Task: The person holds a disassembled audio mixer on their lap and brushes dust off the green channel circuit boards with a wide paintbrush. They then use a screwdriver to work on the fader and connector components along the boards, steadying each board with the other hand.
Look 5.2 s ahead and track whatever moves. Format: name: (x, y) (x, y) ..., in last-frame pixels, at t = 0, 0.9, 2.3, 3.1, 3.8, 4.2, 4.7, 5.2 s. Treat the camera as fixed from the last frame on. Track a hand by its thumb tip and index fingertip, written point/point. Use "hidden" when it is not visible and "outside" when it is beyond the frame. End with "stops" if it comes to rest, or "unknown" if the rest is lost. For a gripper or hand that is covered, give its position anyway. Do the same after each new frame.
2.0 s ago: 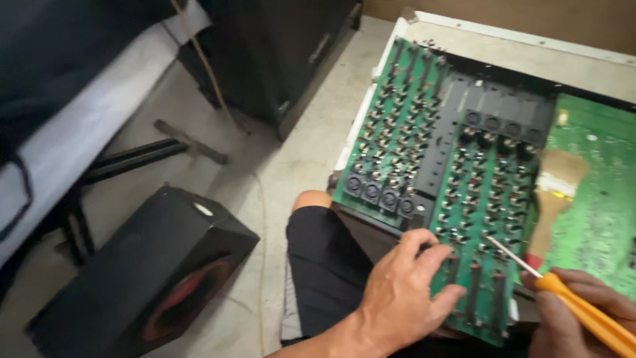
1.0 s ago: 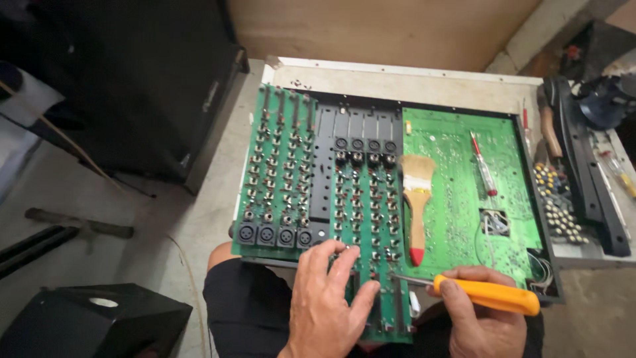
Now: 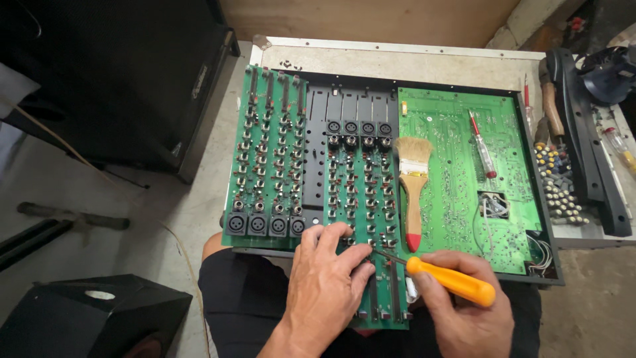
yellow-handled screwdriver: (436, 273) (432, 270) (451, 281) (445, 300) (457, 266) (454, 254) (448, 261) (451, 269)
right hand: (423, 276)/(437, 257) (403, 269)/(412, 251) (416, 274)/(423, 257) (407, 284)/(414, 268) (420, 259)/(420, 251) (416, 252)/(419, 248) (410, 259)/(414, 252) (414, 263)/(416, 256)

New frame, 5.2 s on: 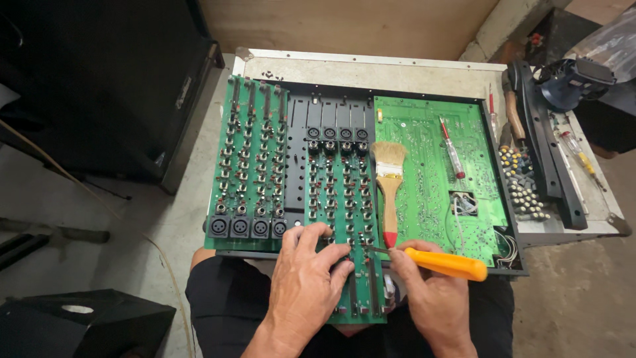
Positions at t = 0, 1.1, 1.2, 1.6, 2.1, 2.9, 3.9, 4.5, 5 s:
yellow-handled screwdriver: (431, 261) (424, 261) (421, 265) (428, 272) (428, 263) (417, 265) (426, 284) (421, 263) (426, 281)
right hand: (396, 256)/(398, 250) (389, 257)/(393, 251) (385, 262)/(391, 253) (390, 265)/(395, 255) (393, 260)/(396, 253) (385, 263)/(387, 254) (392, 274)/(400, 260) (388, 261)/(395, 252) (389, 273)/(396, 261)

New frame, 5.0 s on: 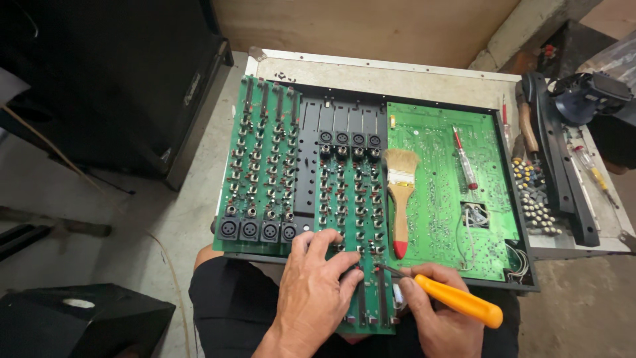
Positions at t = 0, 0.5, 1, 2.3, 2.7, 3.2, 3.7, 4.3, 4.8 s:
yellow-handled screwdriver: (443, 293) (438, 269) (467, 285) (445, 290) (441, 287) (450, 266) (446, 264) (441, 265) (449, 265)
right hand: (405, 284)/(412, 271) (404, 269)/(408, 260) (428, 277)/(436, 264) (412, 286)/(411, 273) (408, 286)/(404, 271) (420, 260)/(416, 253) (422, 256)/(415, 253) (414, 260)/(408, 257) (430, 257)/(421, 254)

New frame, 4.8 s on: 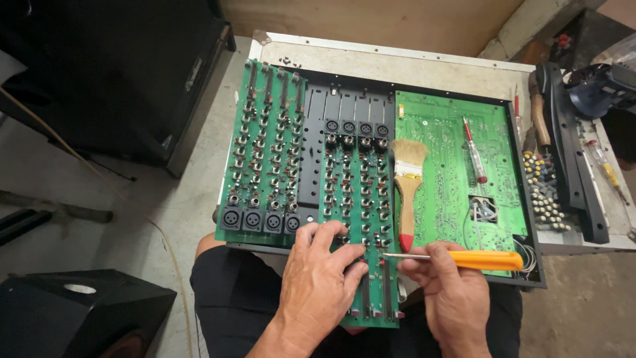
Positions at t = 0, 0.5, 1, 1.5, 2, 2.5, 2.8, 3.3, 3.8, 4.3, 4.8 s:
yellow-handled screwdriver: (459, 259) (467, 261) (459, 262) (456, 269) (456, 290) (453, 263) (452, 282) (466, 288) (461, 284) (462, 284) (463, 288)
left hand: (364, 269)/(360, 249) (364, 268)/(359, 249) (362, 268)/(359, 247) (361, 268)/(357, 247) (359, 269)/(356, 247) (359, 269)/(356, 248) (358, 269)/(354, 248) (359, 271)/(355, 250) (351, 269)/(352, 253) (369, 264)/(370, 257) (374, 265)/(368, 267)
right hand: (440, 250)/(431, 246) (445, 255)/(439, 244) (428, 257)/(426, 249) (422, 264)/(424, 255) (420, 277)/(427, 266) (425, 259)/(421, 253) (419, 272)/(423, 261) (434, 276)/(438, 264) (434, 273)/(437, 260) (434, 271)/(439, 260) (435, 277)/(438, 265)

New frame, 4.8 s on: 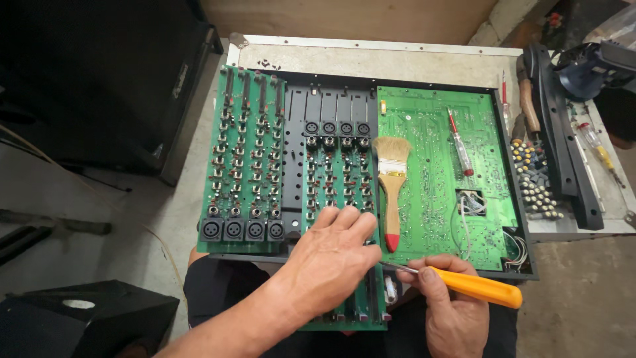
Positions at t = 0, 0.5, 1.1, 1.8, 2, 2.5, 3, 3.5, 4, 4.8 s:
yellow-handled screwdriver: (457, 281) (460, 283) (459, 279) (423, 254) (420, 252) (422, 268) (447, 272) (445, 273) (444, 272) (422, 271)
left hand: (363, 265)/(358, 267) (370, 267)/(361, 268) (332, 256)/(328, 240) (329, 270)/(324, 255) (331, 270)/(332, 253) (331, 271)/(333, 255) (322, 274)/(315, 254) (324, 275)/(321, 258) (338, 285)/(336, 260) (334, 284)/(335, 259)
right hand: (429, 271)/(431, 259) (430, 272)/(434, 260) (436, 268)/(440, 254) (402, 249)/(400, 244) (399, 248)/(395, 245) (401, 264)/(402, 252) (427, 265)/(428, 253) (424, 266)/(427, 254) (424, 266)/(426, 254) (399, 267)/(400, 255)

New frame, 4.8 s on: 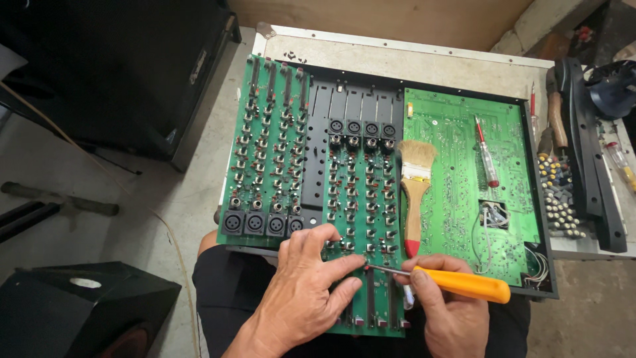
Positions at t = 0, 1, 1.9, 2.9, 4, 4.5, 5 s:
yellow-handled screwdriver: (444, 280) (469, 296) (465, 300) (440, 290) (393, 251) (395, 270) (427, 272)
left hand: (357, 287)/(360, 261) (350, 285)/(356, 271) (354, 292)/(359, 263) (316, 267)/(317, 257) (324, 265)/(320, 258) stops
right hand: (420, 274)/(421, 262) (442, 283)/(450, 272) (440, 285)/(447, 274) (414, 279)/(419, 269) (369, 256)/(370, 243) (369, 272)/(373, 256) (399, 267)/(404, 253)

